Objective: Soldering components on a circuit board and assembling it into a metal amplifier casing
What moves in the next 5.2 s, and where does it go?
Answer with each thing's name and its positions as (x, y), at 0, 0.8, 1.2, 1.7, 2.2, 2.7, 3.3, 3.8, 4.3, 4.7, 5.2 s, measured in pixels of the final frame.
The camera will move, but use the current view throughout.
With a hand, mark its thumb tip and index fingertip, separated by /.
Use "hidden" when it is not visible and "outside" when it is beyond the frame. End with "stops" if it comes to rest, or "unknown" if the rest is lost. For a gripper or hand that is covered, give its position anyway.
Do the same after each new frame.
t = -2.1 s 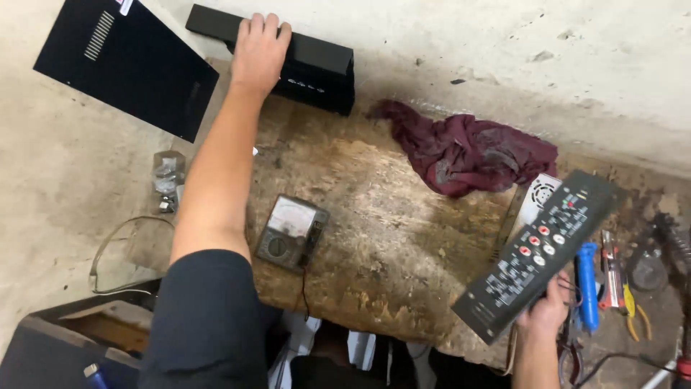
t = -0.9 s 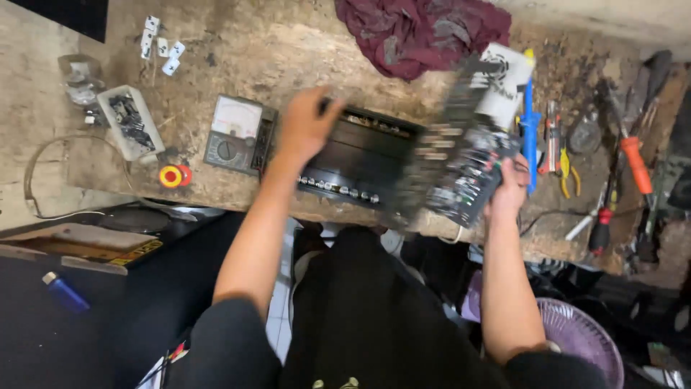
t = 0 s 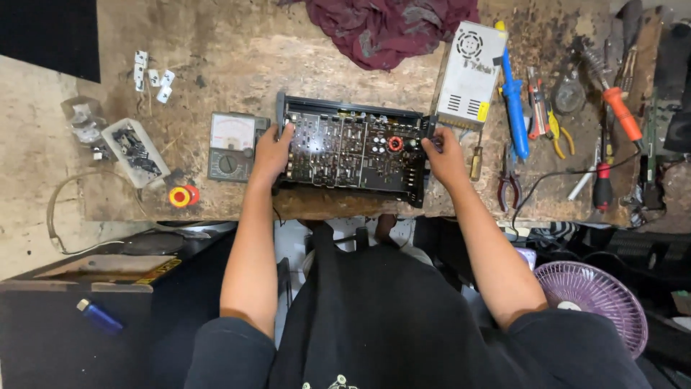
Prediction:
black metal amplifier casing: (351, 143) (351, 143) (351, 143) (344, 157) (330, 136) (350, 151) stops
amplifier circuit board with black end panels: (352, 151) (353, 149) (423, 132) (468, 104) (475, 105) (422, 119) (369, 155) (362, 150) stops
left hand: (290, 121)/(276, 128) (289, 120)/(285, 126) (325, 86)/(329, 89) (323, 122)/(310, 114) (306, 161)/(294, 175) (377, 192)/(382, 205) (303, 141)/(292, 141) (299, 117)/(290, 120) (302, 130)/(295, 137) (301, 131)/(292, 132) (299, 121)/(289, 122)
right hand: (426, 139)/(434, 136) (421, 142)/(437, 124) (485, 129)/(489, 126) (498, 134)/(505, 138) (501, 130)/(506, 136) (491, 130)/(498, 129) (444, 137)/(455, 136) (435, 143)/(445, 147) (432, 140)/(441, 143) stops

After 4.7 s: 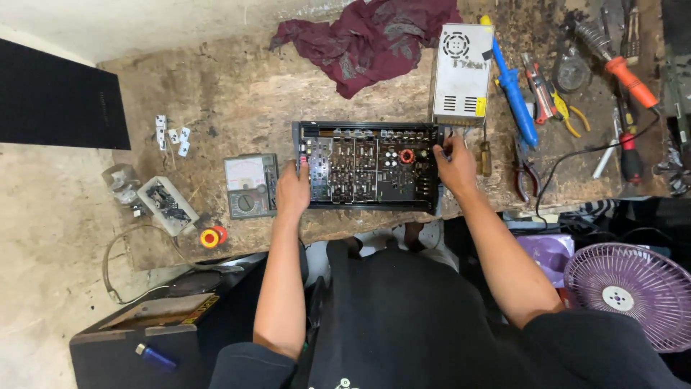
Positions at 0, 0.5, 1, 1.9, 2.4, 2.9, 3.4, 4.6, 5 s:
amplifier circuit board with black end panels: (367, 168) (365, 165) (362, 164) (352, 168) (355, 168) (359, 166) (355, 164) (349, 160) (348, 158)
left hand: (304, 161)/(297, 163) (301, 152)/(293, 153) (297, 152)/(290, 151) (288, 161)/(281, 159) (294, 162)/(289, 167) (290, 164)/(289, 164) (288, 164)/(287, 161) (280, 160)/(285, 169) (282, 159)/(286, 168)
right hand: (436, 145)/(445, 145) (433, 148)/(442, 147) (426, 157)/(438, 145) (418, 181)/(430, 171) (416, 188)/(428, 181) (421, 184)/(431, 179) (421, 177)/(431, 170) (413, 162)/(417, 153) (418, 164)/(422, 156)

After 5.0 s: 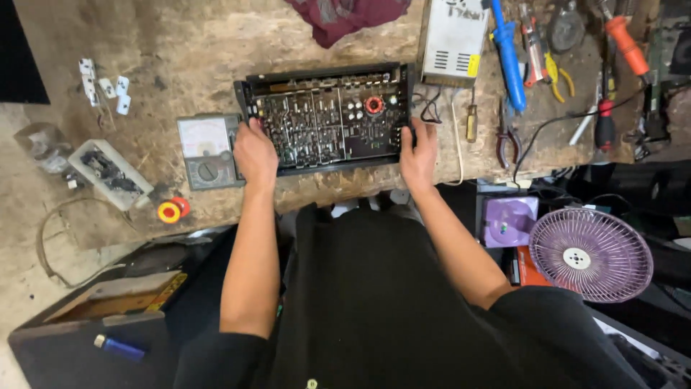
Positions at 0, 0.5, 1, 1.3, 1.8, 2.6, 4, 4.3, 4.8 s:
black metal amplifier casing: (327, 118) (327, 118) (327, 118) (327, 118) (336, 127) (331, 128) (304, 132) (294, 136) (321, 116)
amplifier circuit board with black end panels: (328, 123) (331, 125) (333, 128) (334, 127) (336, 128) (331, 129) (307, 143) (299, 144) (310, 121)
left hand: (252, 122)/(256, 133) (255, 123)/(252, 128) (253, 122)/(249, 125) (260, 119)/(250, 122) (288, 88)/(282, 72) (254, 116)/(250, 108) (278, 164)/(296, 188) (275, 166)/(290, 188) (273, 171)/(284, 185)
right hand: (407, 131)/(411, 122) (407, 130)/(412, 122) (408, 126)/(411, 131) (407, 124)/(415, 131) (407, 104)/(406, 113) (407, 110)/(415, 115) (248, 148)/(231, 143) (269, 137)/(249, 149) (278, 137)/(271, 107)

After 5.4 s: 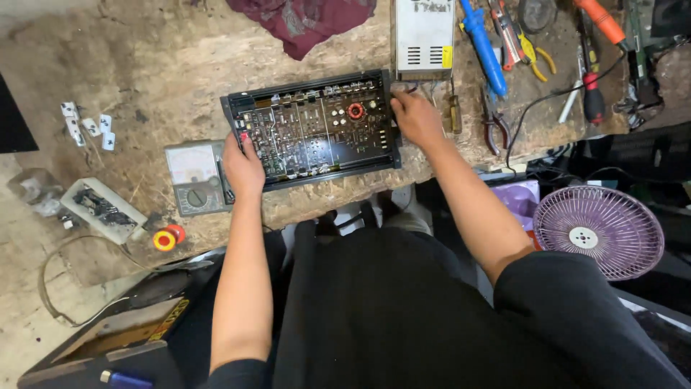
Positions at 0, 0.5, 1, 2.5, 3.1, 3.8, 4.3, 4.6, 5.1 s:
black metal amplifier casing: (313, 130) (315, 129) (316, 130) (257, 184) (264, 186) (279, 179) (287, 186) (291, 186) (297, 184)
amplifier circuit board with black end panels: (313, 131) (315, 130) (316, 132) (257, 180) (263, 181) (278, 172) (289, 181) (293, 182) (299, 180)
left hand: (247, 138)/(237, 131) (243, 138)/(240, 131) (241, 145)/(228, 139) (248, 218)/(229, 160) (217, 209)/(229, 164) (242, 202)/(243, 165) (240, 182)/(254, 169) (235, 143)/(247, 115) (241, 145)/(255, 120)
right hand: (391, 103)/(392, 96) (383, 109)/(392, 96) (376, 109)/(387, 84) (249, 123)/(246, 110) (286, 165)/(275, 121) (305, 145)/(293, 113) (293, 136)/(289, 119) (287, 144)/(282, 127) (291, 139)/(285, 122)

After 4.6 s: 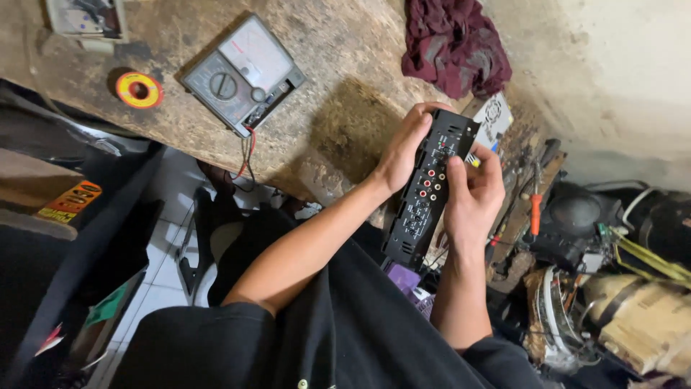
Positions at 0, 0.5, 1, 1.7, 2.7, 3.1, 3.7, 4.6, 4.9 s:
black metal amplifier casing: (423, 189) (427, 191) (429, 198) (448, 192) (440, 197) (439, 200) (374, 170) (361, 165) (361, 158)
amplifier circuit board with black end panels: (431, 188) (434, 191) (435, 196) (454, 192) (446, 196) (444, 199) (373, 168) (361, 165) (361, 159)
left hand: (434, 121)/(453, 110) (428, 125)/(446, 117) (430, 127)/(448, 117) (444, 135)/(456, 119) (428, 129)/(450, 122) (434, 136)/(448, 126) (317, 96)/(316, 104) (309, 119)/(296, 123) (299, 127)/(287, 127)
right hand: (459, 159)/(465, 145) (458, 157)/(467, 142) (460, 153)/(472, 143) (454, 227)/(470, 204) (441, 232)/(455, 199) (440, 235)/(455, 201) (393, 185)/(400, 166) (412, 193)/(421, 185) (414, 193)/(422, 183)

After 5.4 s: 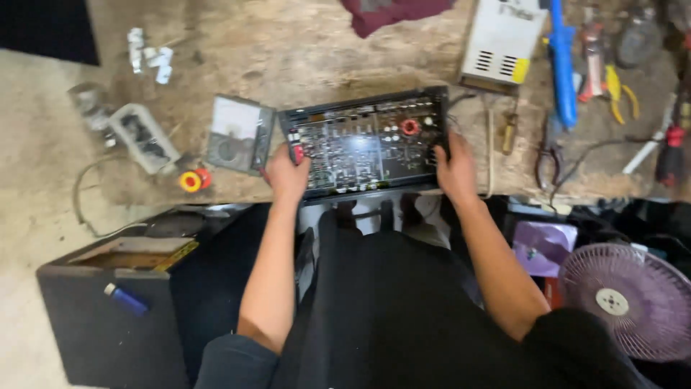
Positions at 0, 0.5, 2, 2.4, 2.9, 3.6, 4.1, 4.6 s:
black metal amplifier casing: (367, 145) (368, 125) (364, 136) (362, 136) (354, 132) (362, 135) stops
amplifier circuit board with black end panels: (367, 146) (368, 126) (364, 137) (361, 137) (354, 135) (360, 136) stops
left hand: (304, 158)/(294, 156) (302, 144)/(292, 137) (288, 137)/(281, 130) (299, 122)/(292, 131) (286, 116)/(285, 117) (289, 117)/(280, 113) (289, 117)/(280, 117) (400, 93)/(397, 81)
right hand: (437, 146)/(445, 131) (439, 145)/(450, 129) (432, 146)/(442, 117) (345, 145)/(343, 125) (279, 103)/(280, 91) (340, 107)/(342, 88) (443, 156)/(451, 141) (438, 135)/(450, 130)

